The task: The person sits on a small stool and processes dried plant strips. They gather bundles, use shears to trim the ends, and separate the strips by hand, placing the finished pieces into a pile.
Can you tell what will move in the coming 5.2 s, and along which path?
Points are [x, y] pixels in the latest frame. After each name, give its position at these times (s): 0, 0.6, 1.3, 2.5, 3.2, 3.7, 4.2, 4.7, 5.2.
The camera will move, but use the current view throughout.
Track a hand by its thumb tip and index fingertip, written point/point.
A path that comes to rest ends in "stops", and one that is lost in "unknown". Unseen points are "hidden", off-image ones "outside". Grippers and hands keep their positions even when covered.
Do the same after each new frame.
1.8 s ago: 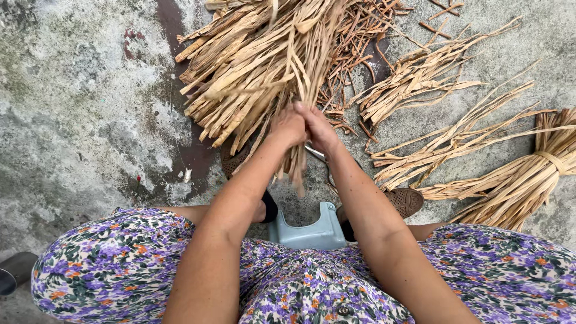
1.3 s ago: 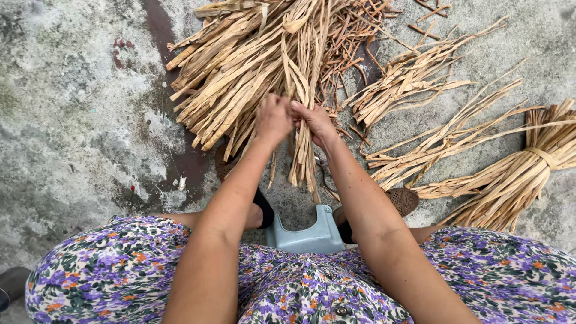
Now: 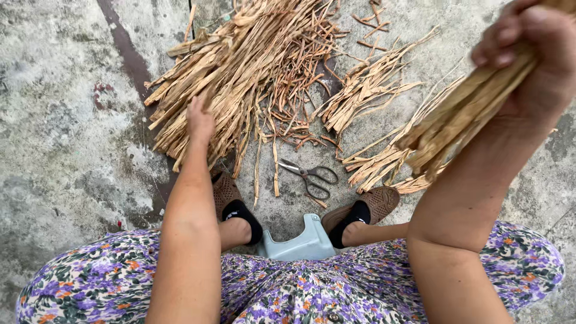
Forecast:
bundle of dried plant strips: [500, 76] [521, 48] [319, 42] [285, 47] [244, 43] [261, 36] [281, 53] [254, 57] [249, 55]
left hand: [207, 117]/[200, 97] [175, 121]/[174, 122] [268, 90]/[255, 31] unknown
right hand: [533, 19]/[527, 32] outside/[545, 16] [297, 74]/[300, 72] [271, 66]/[262, 53] [304, 104]/[303, 105] [292, 103]/[291, 104] [272, 126]/[283, 95] [286, 157]/[290, 145] [321, 173]/[323, 162]

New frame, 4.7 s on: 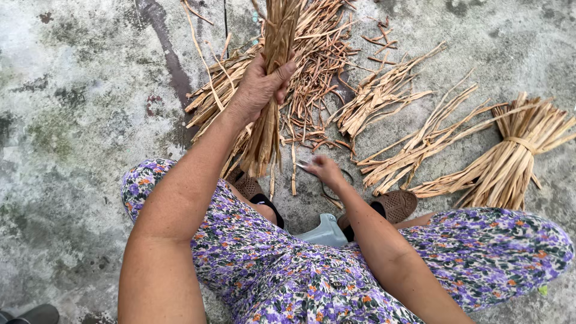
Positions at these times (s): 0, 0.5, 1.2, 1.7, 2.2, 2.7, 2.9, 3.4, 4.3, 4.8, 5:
bundle of dried plant strips: [275, 72] [270, 70] [306, 80] [323, 79] [320, 85] [281, 74] [258, 73] [250, 73] [273, 77] stops
black-handled metal shears: [326, 176] [327, 180] [401, 72] [349, 85] [367, 78] [430, 71] [384, 101] [429, 95] [447, 103] [450, 109] [456, 111]
left hand: [295, 66]/[294, 59] [293, 74]/[292, 51] [332, 81]/[316, 65] [334, 100]/[333, 73] [341, 99]/[334, 73] [303, 66]/[300, 62] [278, 63]/[279, 58] [269, 83]/[261, 63] [267, 94]/[266, 90] [275, 98]/[261, 97] [274, 97]/[260, 95]
right hand: [307, 168]/[311, 157] [343, 185]/[345, 174] [356, 101]/[365, 98] [339, 85]/[350, 79] [339, 81]/[350, 74] [372, 85]/[377, 78] [350, 111]/[353, 107] [359, 119]/[376, 85] [357, 120]/[367, 91] [358, 126]/[366, 94] [356, 125]/[366, 95]

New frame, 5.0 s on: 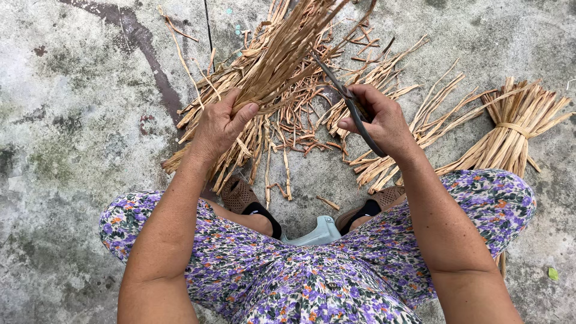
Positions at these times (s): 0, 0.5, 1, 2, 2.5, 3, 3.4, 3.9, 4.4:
bundle of dried plant strips: [256, 90] [254, 89] [245, 89] [240, 100] [237, 102] [233, 102] [242, 106] stops
black-handled metal shears: [348, 97] [348, 92] [341, 86] [326, 81] [321, 82] [333, 70] [329, 78] stops
left hand: [256, 107]/[246, 106] [254, 105]/[248, 105] [240, 107]/[240, 108] [235, 121]/[233, 121] [233, 121]/[232, 123] [230, 120]/[228, 122] [240, 126]/[235, 129] [241, 129]/[234, 126] [238, 127]/[230, 130]
right hand: [338, 125]/[347, 95] [336, 118]/[343, 97] [328, 106]/[335, 81] [313, 109]/[323, 80] [309, 109]/[318, 82] [316, 94]/[323, 79] [313, 101]/[323, 76] [315, 98]/[323, 79] [313, 101]/[322, 83]

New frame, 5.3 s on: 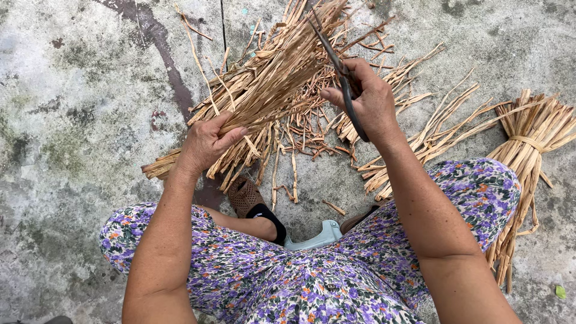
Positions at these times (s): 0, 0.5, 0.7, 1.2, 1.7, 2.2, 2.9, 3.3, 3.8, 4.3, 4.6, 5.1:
bundle of dried plant strips: [252, 106] [241, 102] [236, 101] [243, 105] [229, 102] [230, 102] [229, 104] [219, 105] [183, 90] [185, 92] [183, 91] [206, 98]
black-handled metal shears: [342, 72] [347, 75] [338, 89] [337, 93] [349, 79] [333, 85] [329, 83] [329, 83] [321, 103] [342, 75] [318, 105] [302, 119]
left hand: [246, 131]/[236, 123] [237, 122]/[234, 114] [237, 121]/[231, 114] [240, 127]/[232, 112] [232, 120]/[227, 107] [232, 122]/[229, 120] [228, 123]/[225, 125] [223, 117]/[225, 115] [184, 95]/[196, 92] [187, 98]/[201, 92] [184, 92]/[197, 89] [207, 99]/[218, 99]
right hand: [320, 95]/[339, 76] [327, 97]/[335, 86] [323, 108]/[335, 95] [320, 112]/[332, 99] [328, 91]/[337, 80] [315, 100]/[322, 95] [310, 101]/[321, 87] [310, 97]/[318, 92] [308, 105]/[308, 103] [328, 83]/[331, 86] [305, 115]/[308, 111] [289, 133]/[293, 128]

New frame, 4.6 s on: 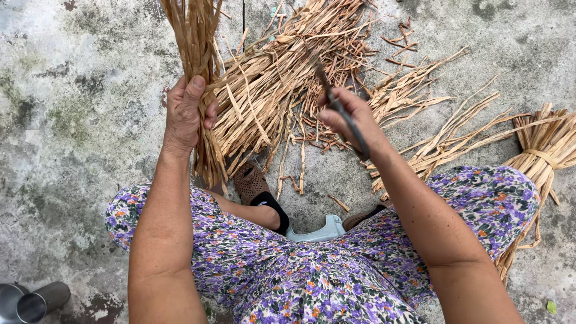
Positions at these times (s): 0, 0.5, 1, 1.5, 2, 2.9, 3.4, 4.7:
bundle of dried plant strips: [198, 76] [220, 86] [240, 102] [256, 112] [256, 110] [260, 114] [236, 96] [295, 133]
black-handled metal shears: [333, 101] [315, 114] [371, 73] [381, 65] [404, 51] [420, 40] [380, 77] [310, 191]
left hand: [199, 78]/[211, 76] [221, 87]/[232, 88] [235, 115]/[247, 118] [248, 129]/[249, 138] [245, 130]/[242, 137] [245, 136]/[239, 143] [238, 104]/[242, 113] [287, 149]/[295, 132]
right hand: [319, 111]/[322, 106] [301, 128]/[305, 123] [346, 80]/[348, 73] [354, 69]/[354, 71] [379, 57]/[375, 54] [400, 41]/[397, 37] [363, 89]/[365, 94] [485, 84]/[463, 93]

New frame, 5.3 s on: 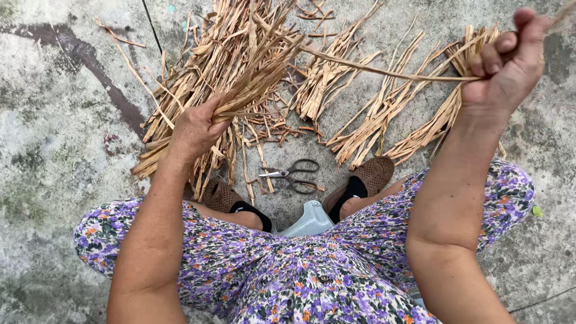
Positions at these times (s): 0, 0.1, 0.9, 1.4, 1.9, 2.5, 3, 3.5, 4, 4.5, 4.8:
bundle of dried plant strips: [229, 102] [218, 98] [259, 117] [244, 96] [253, 98] [270, 120] [223, 90] [181, 78] [189, 82] [268, 75] [282, 75]
small bunch of long dried strips: [432, 77] [431, 67] [393, 87] [455, 90] [520, 92] [435, 87] [467, 68] [402, 70] [387, 83] [429, 109] [421, 117]
left hand: [231, 117]/[228, 96] [222, 112]/[219, 98] [250, 128]/[255, 112] [247, 114]/[250, 99] [259, 116]/[262, 113] [268, 135]/[274, 115] [227, 100]/[230, 96] [190, 75]/[191, 82] [200, 81]/[202, 89] [278, 68]/[278, 77] [289, 55]/[285, 58]
right hand: [552, 34]/[529, 33] outside/[573, 25] [416, 20]/[396, 31] unknown

